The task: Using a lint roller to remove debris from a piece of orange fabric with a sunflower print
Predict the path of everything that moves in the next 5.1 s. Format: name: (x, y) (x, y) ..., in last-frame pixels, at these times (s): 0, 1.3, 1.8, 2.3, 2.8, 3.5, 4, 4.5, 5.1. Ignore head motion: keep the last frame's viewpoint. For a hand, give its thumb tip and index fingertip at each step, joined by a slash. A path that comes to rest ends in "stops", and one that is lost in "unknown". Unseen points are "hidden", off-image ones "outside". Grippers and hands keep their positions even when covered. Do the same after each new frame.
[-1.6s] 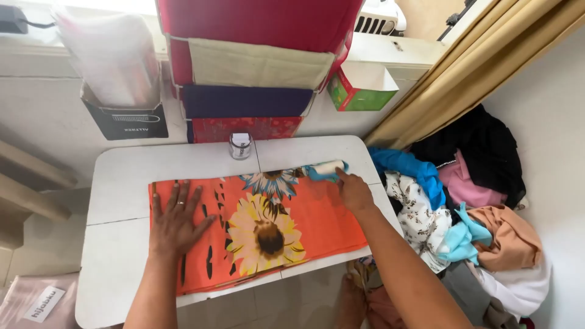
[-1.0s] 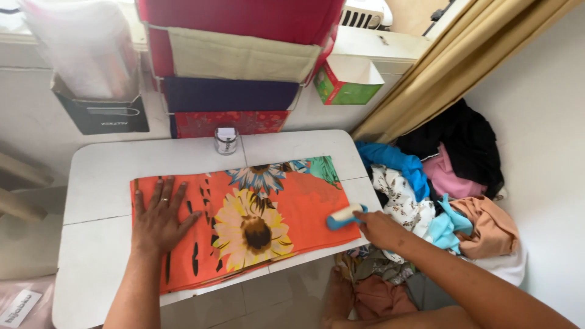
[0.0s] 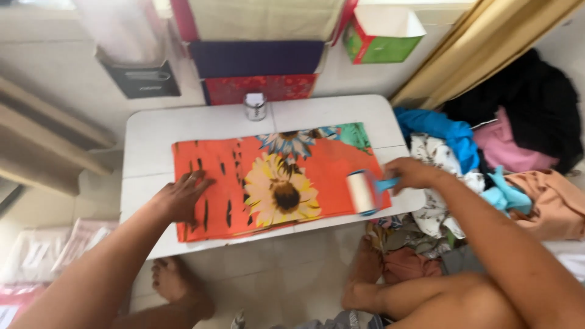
blue lint roller with white roll: (366, 191) (226, 188) (221, 169) (212, 161) (192, 156) (364, 131) (365, 171) (354, 121) (368, 177)
left hand: (193, 226)/(210, 180) (153, 187)/(167, 169) (160, 181)/(174, 163) (158, 173)/(171, 163) (177, 187)/(179, 154) (187, 196)/(186, 167) (186, 197)/(183, 168) (185, 199)/(185, 164) (186, 197)/(188, 162)
right hand: (396, 195)/(387, 181) (248, 186)/(236, 177) (241, 166)/(227, 161) (230, 157)/(218, 151) (222, 156)/(203, 145) (388, 125)/(371, 119) (380, 165)/(376, 161) (367, 139)/(368, 122) (390, 176)/(394, 183)

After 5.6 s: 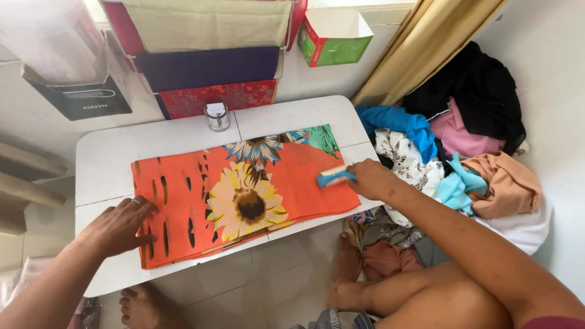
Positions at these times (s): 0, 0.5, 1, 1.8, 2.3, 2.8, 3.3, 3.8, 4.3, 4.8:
blue lint roller with white roll: (335, 176) (277, 191) (348, 189) (253, 210) (153, 243) (292, 171) (201, 193) (133, 206) (274, 167) (322, 148)
left hand: (151, 237)/(153, 211) (145, 243)/(153, 211) (146, 244)/(154, 210) (147, 245)/(152, 211) (141, 223)/(150, 198) (142, 223)/(146, 195) (117, 213)/(128, 198) (98, 208)/(111, 188) (161, 220)/(159, 193) (153, 211)/(153, 188)
right hand: (353, 182)/(351, 175) (302, 199)/(288, 182) (380, 190)/(357, 179) (276, 206)/(259, 201) (195, 237)/(168, 232) (321, 167)/(304, 159) (226, 187)/(210, 181) (170, 204)/(148, 196) (304, 163)/(289, 157) (351, 146)/(332, 135)

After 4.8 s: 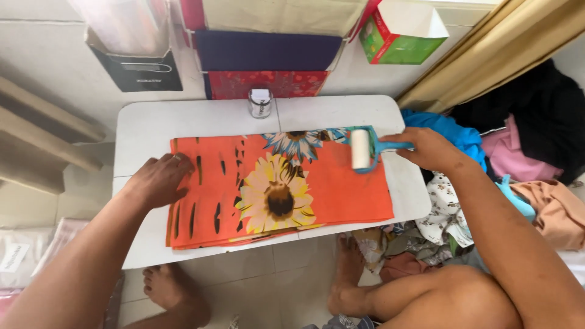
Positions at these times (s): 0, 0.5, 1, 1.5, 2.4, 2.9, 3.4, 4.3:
blue lint roller with white roll: (365, 149) (239, 158) (202, 154) (357, 140) (361, 129) (381, 205) outside (421, 29)
left hand: (184, 193)/(186, 169) (158, 177)/(166, 159) (170, 195)/(179, 161) (177, 199)/(182, 172) (188, 188)/(194, 165) (187, 190)/(194, 164) (186, 182)/(191, 156) (186, 164)/(191, 144)
right hand: (397, 151)/(378, 137) (266, 154)/(247, 147) (236, 154)/(216, 145) (387, 134)/(366, 130) (373, 154)/(375, 131) (399, 211)/(397, 201) (457, 12)/outside (370, 130)/(379, 138)

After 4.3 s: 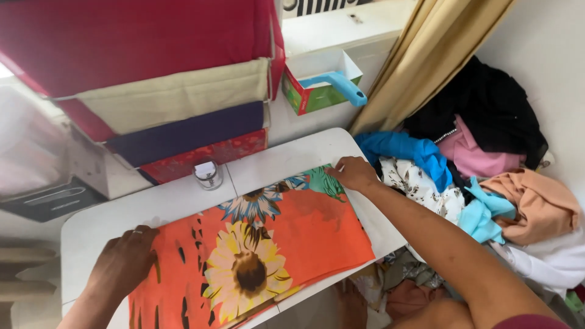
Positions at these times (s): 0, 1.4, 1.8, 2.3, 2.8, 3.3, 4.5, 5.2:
orange sunflower-print fabric: (247, 254) (248, 267) (247, 262) (249, 275) (224, 235) (239, 266) (245, 264) (242, 270)
left hand: (150, 256)/(152, 232) (140, 244)/(141, 242) (143, 251)/(145, 239) (118, 321)/(121, 325) (45, 267)/(38, 252) outside (155, 267)/(149, 250) (136, 258)/(136, 239)
right hand: (327, 171)/(339, 175) (333, 171)/(328, 166) (325, 183)/(314, 169) (374, 211)/(373, 212) (385, 158)/(376, 146) (365, 256)/(356, 254) (303, 230)/(296, 198) (301, 235)/(293, 199)

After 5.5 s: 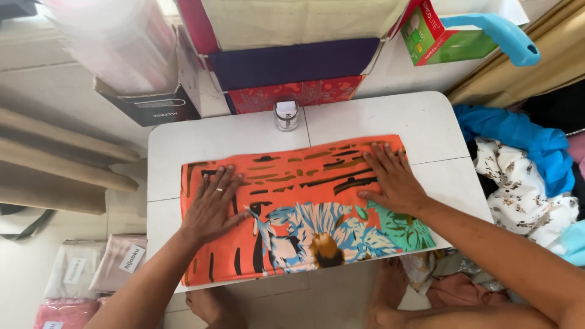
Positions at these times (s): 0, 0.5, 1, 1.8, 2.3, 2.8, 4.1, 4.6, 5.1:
blue lint roller with white roll: (482, 24) (482, 24) (482, 24) (471, 71) (421, 164) (409, 143) (426, 219) (333, 226) (426, 208)
orange sunflower-print fabric: (303, 208) (313, 195) (311, 186) stops
left hand: (249, 214)/(241, 175) (259, 218)/(252, 172) (254, 241)/(245, 189) (251, 225)/(250, 199) (288, 227)/(279, 182) (270, 227)/(265, 195) (259, 233)/(257, 205) (256, 244)/(249, 202) (253, 248)/(249, 204)
right hand: (360, 194)/(365, 153) (373, 197)/(375, 149) (381, 226)/(378, 173) (478, 88)/(508, 40) (445, 156)/(442, 141) (423, 152)/(428, 134) (446, 217)/(442, 207) (367, 229)/(346, 213) (472, 208)/(444, 195)

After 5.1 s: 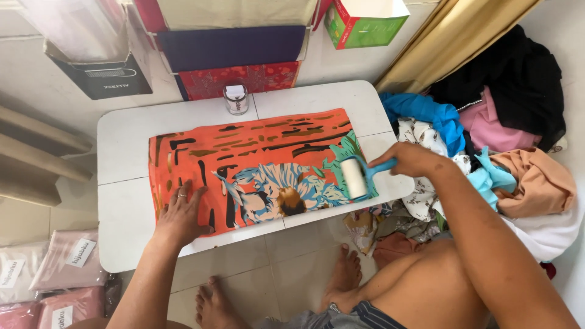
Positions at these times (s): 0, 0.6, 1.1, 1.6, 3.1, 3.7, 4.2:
blue lint roller with white roll: (358, 177) (370, 172) (264, 191) (167, 217) (161, 171) (174, 144) (188, 146)
left hand: (208, 231)/(203, 189) (203, 225)/(197, 191) (174, 195)/(159, 170) (181, 167)/(175, 152) (136, 177)/(142, 159) (142, 172)/(147, 155) (163, 180)/(164, 158)
right hand: (394, 174)/(372, 166) (405, 166)/(383, 161) (295, 187)/(276, 182) (198, 210)/(180, 208) (189, 165)/(168, 160) (200, 138)/(182, 133) (222, 143)/(205, 135)

